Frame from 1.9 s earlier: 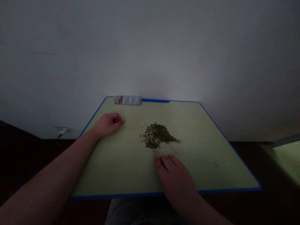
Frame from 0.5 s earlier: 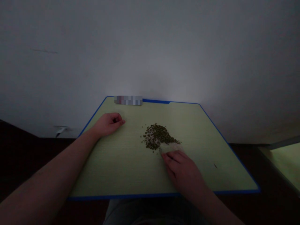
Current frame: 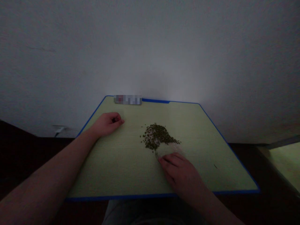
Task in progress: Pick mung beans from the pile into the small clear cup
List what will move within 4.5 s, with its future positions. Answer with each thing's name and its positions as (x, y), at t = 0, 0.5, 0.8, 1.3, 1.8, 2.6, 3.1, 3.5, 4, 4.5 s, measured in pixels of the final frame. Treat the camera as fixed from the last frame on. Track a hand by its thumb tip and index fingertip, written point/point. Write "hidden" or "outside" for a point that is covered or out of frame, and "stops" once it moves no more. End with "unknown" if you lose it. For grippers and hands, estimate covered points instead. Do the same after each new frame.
right hand: (165, 167)/(158, 160) (169, 163)/(162, 157) (172, 158)/(164, 153) (171, 163)/(163, 156) (171, 157)/(163, 152) (171, 163)/(162, 157) (169, 168)/(160, 162) (168, 165)/(161, 158) (167, 165)/(159, 157) (168, 161)/(161, 155)

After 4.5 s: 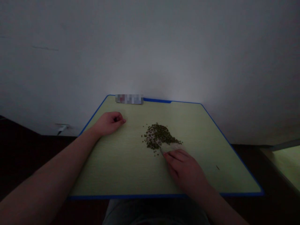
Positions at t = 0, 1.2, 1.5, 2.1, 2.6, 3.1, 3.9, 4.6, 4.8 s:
clear plastic scraper: (165, 152) (163, 154) (162, 158) (163, 152) (162, 156) (160, 155) (148, 154) (161, 177) (164, 183)
small bunch of mung beans: hidden (156, 154) (155, 154) (156, 154) (155, 157) (155, 157) (151, 158) (164, 185) (163, 192)
right hand: (170, 161)/(162, 155) (168, 158)/(160, 154) (168, 163)/(160, 158) (165, 156)/(158, 152) (165, 160)/(157, 157) (166, 161)/(158, 157) (152, 150)/(144, 152) (167, 172)/(160, 177) (170, 177)/(161, 177)

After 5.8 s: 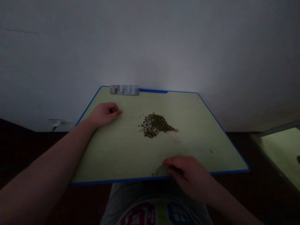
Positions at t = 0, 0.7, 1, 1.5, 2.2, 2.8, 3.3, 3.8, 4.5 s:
clear plastic scraper: (162, 171) (146, 168) (152, 170) (159, 173) (167, 159) (164, 163) (150, 148) (161, 143) (161, 142)
right hand: (170, 170)/(161, 166) (148, 161)/(138, 164) (152, 165)/(144, 169) (161, 169)/(153, 173) (178, 157)/(168, 151) (178, 176)/(162, 169) (153, 164)/(145, 153) (165, 155)/(156, 145) (164, 155)/(155, 146)

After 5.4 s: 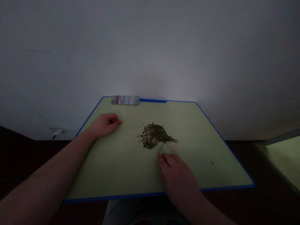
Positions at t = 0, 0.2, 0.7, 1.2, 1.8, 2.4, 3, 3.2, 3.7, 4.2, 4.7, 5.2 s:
clear plastic scraper: (165, 153) (162, 155) (166, 151) (161, 153) (163, 151) (164, 153) (162, 153) (161, 151) (166, 149) (175, 150) (170, 156) (159, 155)
right hand: (166, 166)/(157, 156) (164, 168)/(157, 158) (168, 164)/(160, 155) (164, 168)/(155, 157) (164, 165)/(158, 155) (167, 163)/(161, 154) (163, 166)/(156, 156) (162, 163)/(156, 153) (165, 160)/(159, 151) (177, 161)/(171, 154) (177, 161)/(169, 157) (167, 160)/(158, 156)

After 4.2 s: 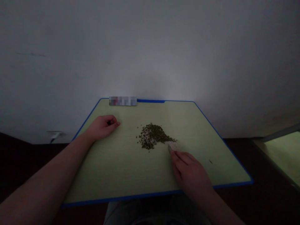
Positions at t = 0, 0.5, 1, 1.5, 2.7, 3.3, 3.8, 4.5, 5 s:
clear plastic scraper: (173, 150) (168, 156) (158, 155) (154, 143) (156, 145) (164, 152) (160, 150) (160, 146) (166, 148)
right hand: (175, 161)/(169, 153) (176, 161)/(168, 157) (165, 160)/(157, 156) (159, 147)/(152, 143) (161, 148)/(154, 146) (170, 154)/(163, 152) (167, 153)/(160, 153) (168, 149)/(161, 150) (175, 151)/(164, 146)

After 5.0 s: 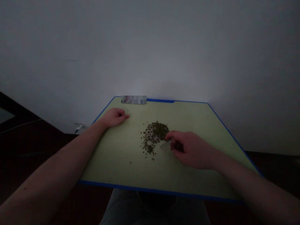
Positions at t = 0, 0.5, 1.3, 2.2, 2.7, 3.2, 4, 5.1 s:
clear plastic scraper: (167, 146) (167, 144) (161, 150) (167, 142) (159, 149) (158, 147) (157, 149) (159, 147)
right hand: (177, 150)/(166, 143) (176, 146)/(164, 144) (172, 153)/(159, 149) (177, 146)/(165, 143) (168, 152)/(156, 148) (167, 151)/(154, 148) (167, 153)/(152, 150) (168, 152)/(157, 146)

